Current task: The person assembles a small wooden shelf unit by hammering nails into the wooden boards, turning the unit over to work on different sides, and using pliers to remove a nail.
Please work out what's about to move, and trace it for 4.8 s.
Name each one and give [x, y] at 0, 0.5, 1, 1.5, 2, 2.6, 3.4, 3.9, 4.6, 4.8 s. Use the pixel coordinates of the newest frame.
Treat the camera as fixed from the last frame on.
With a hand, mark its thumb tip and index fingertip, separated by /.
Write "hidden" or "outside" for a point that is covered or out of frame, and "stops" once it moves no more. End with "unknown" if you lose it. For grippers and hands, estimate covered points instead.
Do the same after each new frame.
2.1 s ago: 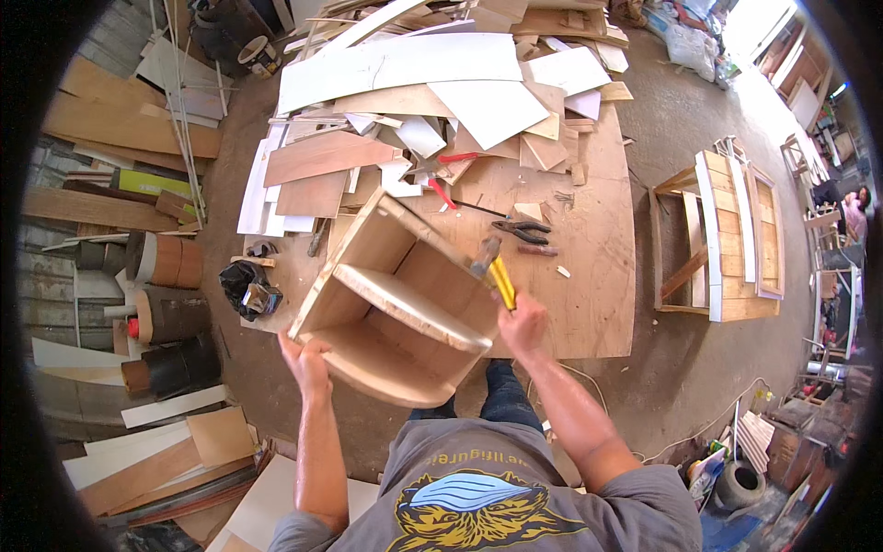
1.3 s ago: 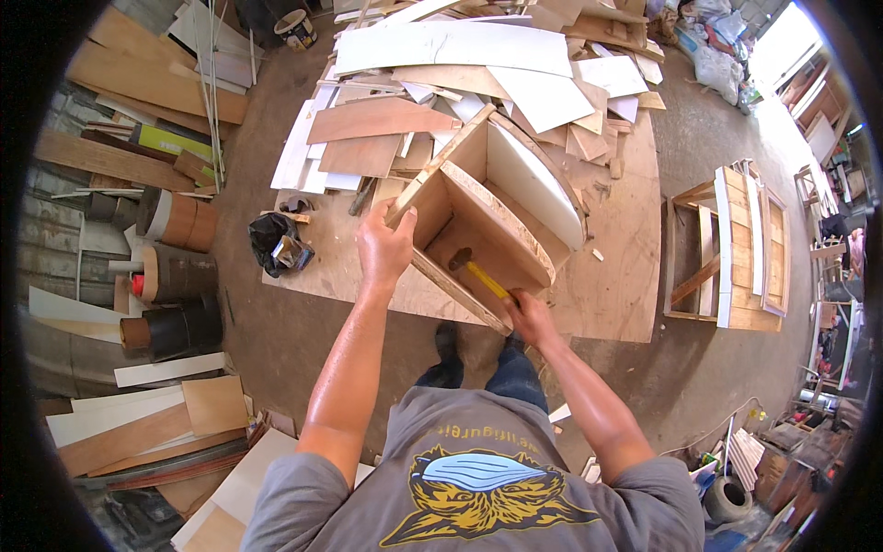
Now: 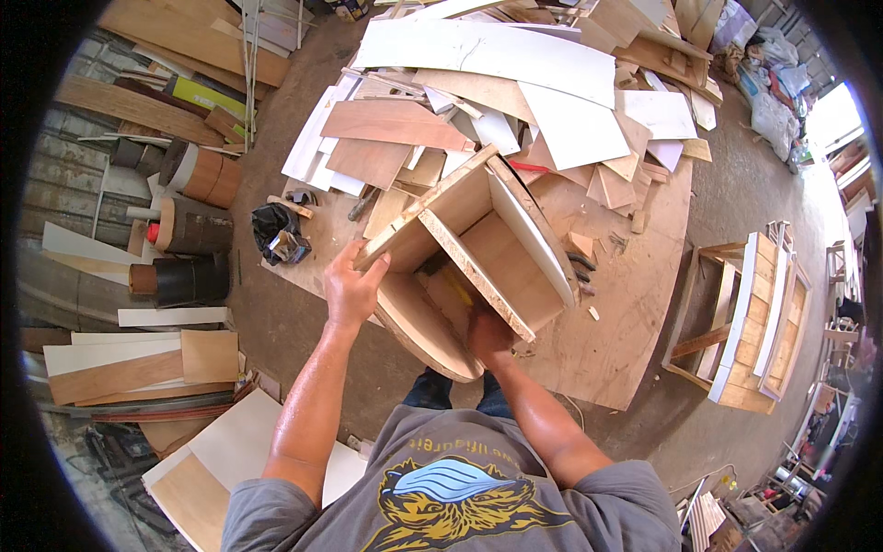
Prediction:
hammer with yellow and black handle: [459, 288] [475, 356] [537, 360] [545, 345] [535, 364] [469, 323] [478, 318] [541, 368] [609, 367] [599, 376]
left hand: [385, 256]/[373, 247] [390, 254]/[374, 245] [387, 254]/[366, 237] [382, 258]/[369, 237] [375, 249]/[366, 225] stops
right hand: [471, 315]/[474, 296] [507, 379]/[511, 365] [558, 347]/[564, 332] [565, 340]/[568, 322] [561, 354]/[566, 335] [515, 279]/[518, 257] [524, 294]/[525, 271] [561, 368]/[568, 344] [603, 356]/[613, 356] [599, 320]/[614, 317]

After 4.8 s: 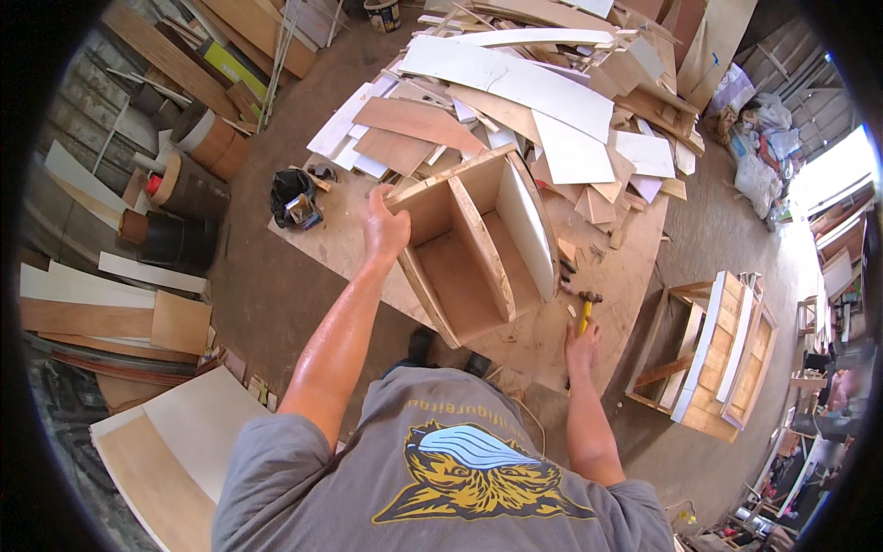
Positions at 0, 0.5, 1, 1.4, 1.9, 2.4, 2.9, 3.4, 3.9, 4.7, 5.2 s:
small wooden corner shelf unit with white panels: [472, 243] [451, 249] [451, 254] [467, 253] [473, 242] [495, 247] [507, 268] [521, 239] [509, 241] [465, 254] [447, 251]
left hand: [397, 210]/[394, 194] [356, 238]/[360, 219] [351, 252]/[353, 236] [356, 236]/[363, 231] [380, 219]/[374, 199] [415, 253]/[398, 228] [417, 253]/[399, 220] [480, 131]/[459, 149] [434, 149]/[440, 155] [370, 213]/[375, 206] [359, 203]/[366, 214]
right hand: [574, 321]/[587, 321] [548, 280]/[535, 286] [569, 284]/[558, 278] [590, 290]/[580, 288] [570, 275]/[557, 275] [598, 240]/[573, 235] [601, 232]/[577, 231] [619, 227]/[598, 219] [604, 253]/[584, 233] [557, 270]/[572, 259] [515, 293]/[542, 270]

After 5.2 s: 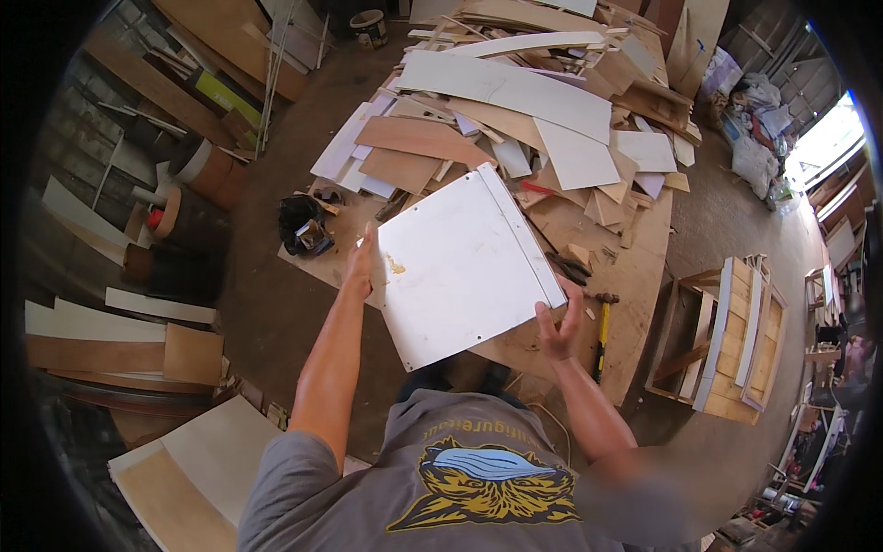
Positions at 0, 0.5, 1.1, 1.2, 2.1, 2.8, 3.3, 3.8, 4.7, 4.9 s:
small wooden corner shelf unit with white panels: [465, 268] [477, 267] [441, 220] [440, 214] [428, 198] [420, 202] [430, 202] [438, 233] [477, 288] [474, 275]
left hand: [371, 227]/[377, 237] [407, 213]/[400, 230] [453, 128]/[446, 138] [462, 127]/[455, 136] [417, 230]/[430, 192] [373, 200]/[364, 179] [377, 204]/[365, 187] [353, 195]/[358, 176] [373, 254]/[418, 206] [391, 227]/[428, 192]
right hand: [538, 304]/[562, 278] [539, 322]/[566, 291] [429, 319]/[445, 283] [414, 306]/[422, 274] [417, 285]/[415, 257] [460, 234]/[507, 208] [492, 221]/[527, 209] [519, 292]/[560, 283] [544, 366]/[534, 353] [540, 355]/[533, 344]

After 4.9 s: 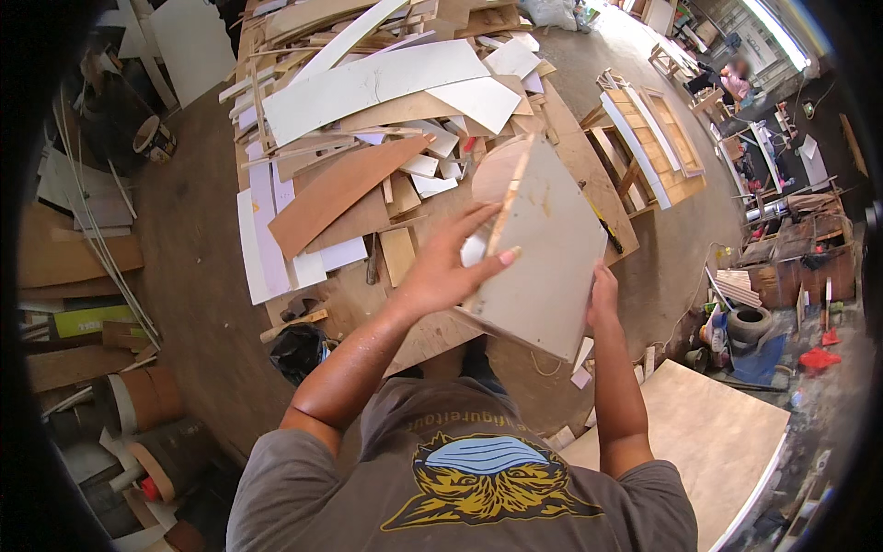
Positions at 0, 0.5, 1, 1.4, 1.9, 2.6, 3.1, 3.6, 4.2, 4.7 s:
small wooden corner shelf unit with white panels: [531, 246] [475, 234] [436, 230] [413, 235] [408, 240] [460, 239] [531, 245] [543, 246] [537, 243] [542, 252]
left hand: [508, 258]/[494, 206] [409, 214]/[410, 189] [358, 204]/[361, 194] [334, 210]/[331, 202] [342, 210]/[330, 206] [382, 230]/[380, 212] [500, 298]/[485, 225] [523, 323]/[517, 239] [539, 361]/[541, 273] [555, 383]/[594, 314]
right hand: [598, 258]/[581, 257] [563, 252]/[553, 248] [519, 248]/[523, 222] [483, 249]/[498, 216] [475, 251]/[488, 218] [532, 252]/[544, 224] [586, 278]/[581, 269] [594, 278]/[587, 272] [595, 264]/[586, 263] [605, 272]/[595, 261]

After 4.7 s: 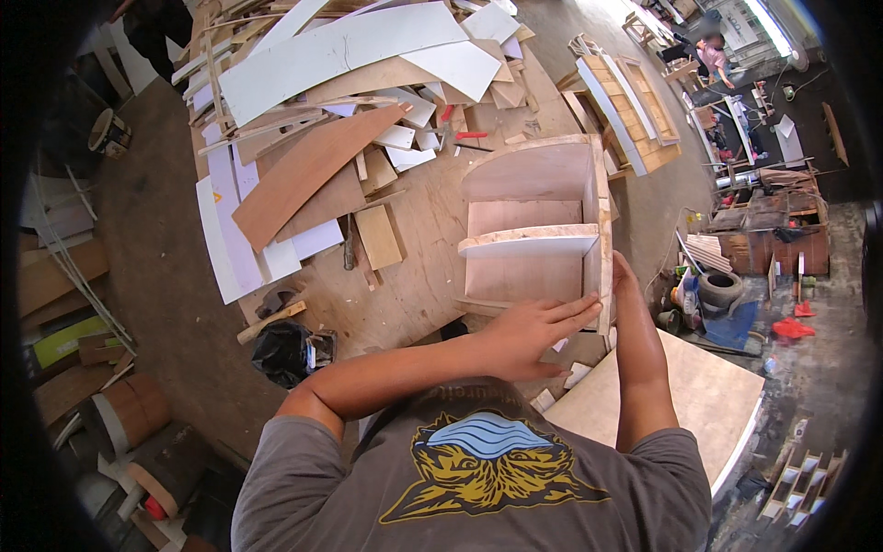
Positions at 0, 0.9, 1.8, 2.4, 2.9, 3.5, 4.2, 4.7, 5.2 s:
small wooden corner shelf unit with white panels: [538, 232] [491, 229] [408, 230] [414, 232] [440, 229] [432, 221] stops
small metal nail: hidden hidden hidden hidden hidden hidden [476, 221] [470, 231] [465, 235]
left hand: [561, 372]/[602, 305] [430, 284]/[433, 256] [398, 266]/[388, 228] [478, 271]/[457, 235] [485, 280]/[455, 244] [490, 282]/[457, 248] [477, 240]/[465, 229] [472, 234]/[464, 228] [463, 240]/[459, 230]
right hand: [599, 251]/[587, 238] [564, 237]/[565, 229] [486, 224]/[510, 217] [477, 229]/[496, 221] [524, 155]/[523, 156] [518, 139]/[520, 136] [481, 211]/[475, 209] [475, 220]/[474, 218] [473, 227]/[471, 222]

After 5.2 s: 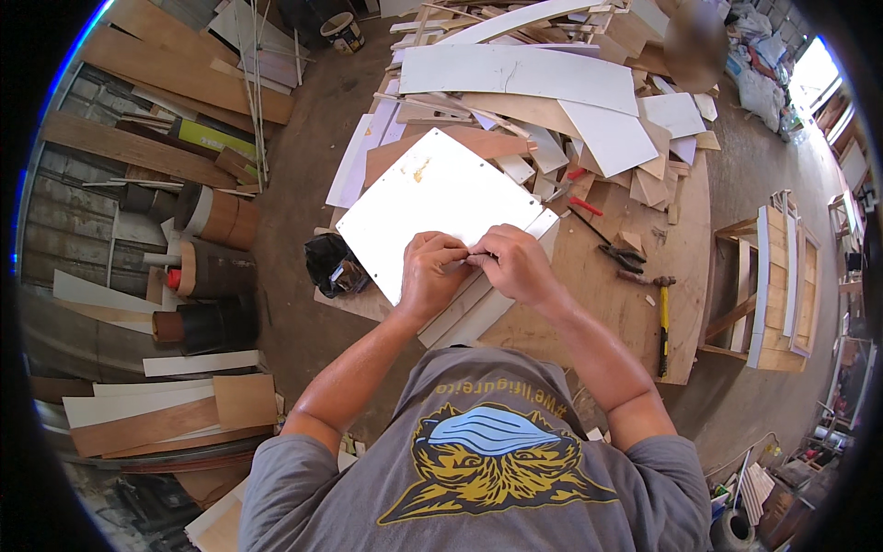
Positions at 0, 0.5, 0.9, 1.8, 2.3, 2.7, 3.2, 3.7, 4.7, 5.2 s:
hammer with yellow and black handle: [665, 322] [665, 322] [665, 313] [567, 259] [528, 263] [527, 262] [523, 267] [523, 270] [531, 272] [522, 273]
left hand: [468, 266]/[468, 255] [472, 264]/[468, 256] [471, 265]/[467, 257] [471, 265]/[472, 261] [474, 265]/[473, 264] [475, 267]/[473, 266] [477, 270]/[475, 262] [477, 269]/[476, 262] [489, 314]/[468, 254] [486, 307]/[468, 262]
right hand: [476, 259]/[477, 254] [646, 255]/[657, 254] [659, 316]/[669, 318] [580, 274]/[575, 242] [552, 279]/[533, 246] [552, 278]/[532, 245] [552, 284]/[530, 249] [552, 287]/[529, 252] [562, 294]/[553, 257] [557, 292]/[544, 256]

